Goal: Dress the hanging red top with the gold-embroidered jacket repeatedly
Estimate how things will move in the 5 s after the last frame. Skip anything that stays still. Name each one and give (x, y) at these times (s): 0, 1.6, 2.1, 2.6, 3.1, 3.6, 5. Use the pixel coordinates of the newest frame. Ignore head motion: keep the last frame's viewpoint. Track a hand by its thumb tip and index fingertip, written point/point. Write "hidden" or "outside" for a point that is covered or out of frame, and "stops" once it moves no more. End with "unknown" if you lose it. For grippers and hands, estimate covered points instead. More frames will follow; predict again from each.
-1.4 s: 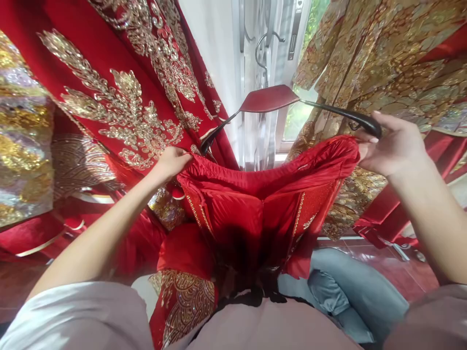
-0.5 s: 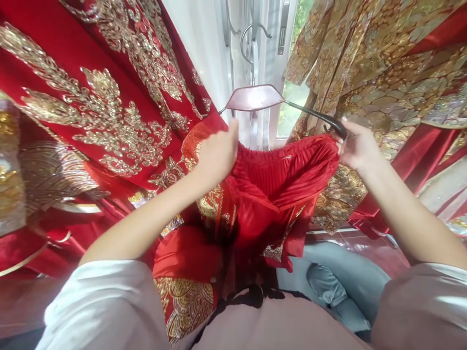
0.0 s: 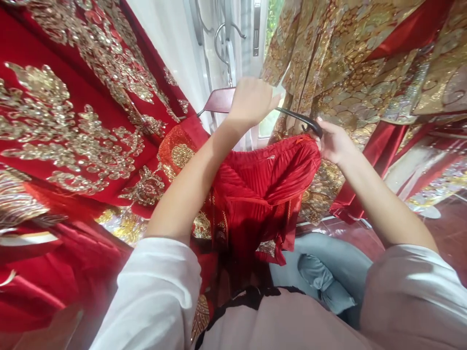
red pleated garment with gold trim: (248, 194) (238, 192) (241, 193) (241, 189) (238, 189) (239, 193) (240, 185)
left hand: (280, 94)/(268, 107) (179, 120)/(166, 140) (184, 126)/(189, 130) (195, 101)/(189, 121) (195, 110)/(180, 128) (186, 141)/(182, 127) (241, 230)/(240, 233)
right hand: (316, 120)/(317, 129) (278, 108)/(291, 124) (279, 109)/(284, 120) (283, 99)/(301, 112) (272, 102)/(295, 111) (299, 121)/(297, 123) (244, 207)/(242, 213)

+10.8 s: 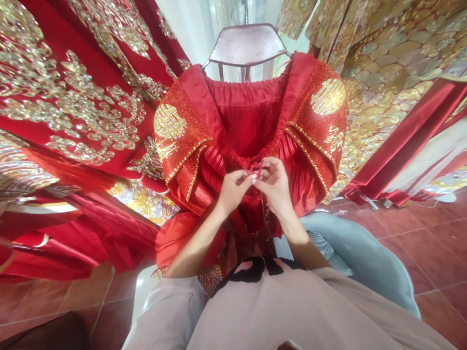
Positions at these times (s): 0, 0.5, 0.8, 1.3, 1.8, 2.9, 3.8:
left hand: (256, 175)/(255, 182) (255, 177)/(252, 185) (253, 164)/(248, 172) (199, 125)/(198, 123) (243, 138)/(236, 139) (202, 104)/(207, 111) (250, 113)/(250, 118)
right hand: (253, 180)/(264, 163) (256, 172)/(258, 174) (287, 144)/(284, 152) (322, 96)/(303, 118) (277, 134)/(274, 139) (283, 126)/(285, 123) (255, 108)/(243, 101)

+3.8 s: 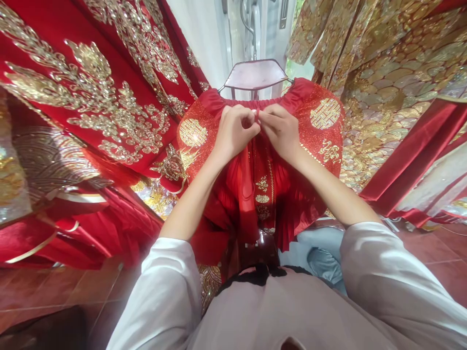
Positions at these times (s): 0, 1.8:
left hand: (255, 126)/(255, 131) (202, 90)/(192, 109)
right hand: (260, 123)/(251, 117) (328, 90)/(324, 110)

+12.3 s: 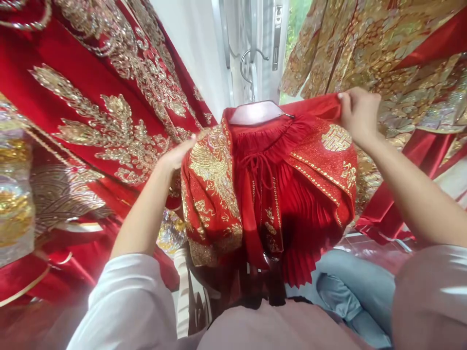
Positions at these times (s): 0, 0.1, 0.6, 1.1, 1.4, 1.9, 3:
red gold-embroidered jacket: (215, 185) (217, 182) (229, 172) (231, 168) (241, 166) (235, 181) (253, 177)
right hand: (336, 100)/(334, 112) (346, 95)/(344, 103) (340, 67)/(337, 76) (349, 139)/(364, 154) (383, 175)/(388, 184) (380, 187)/(384, 174) (289, 145)/(288, 118)

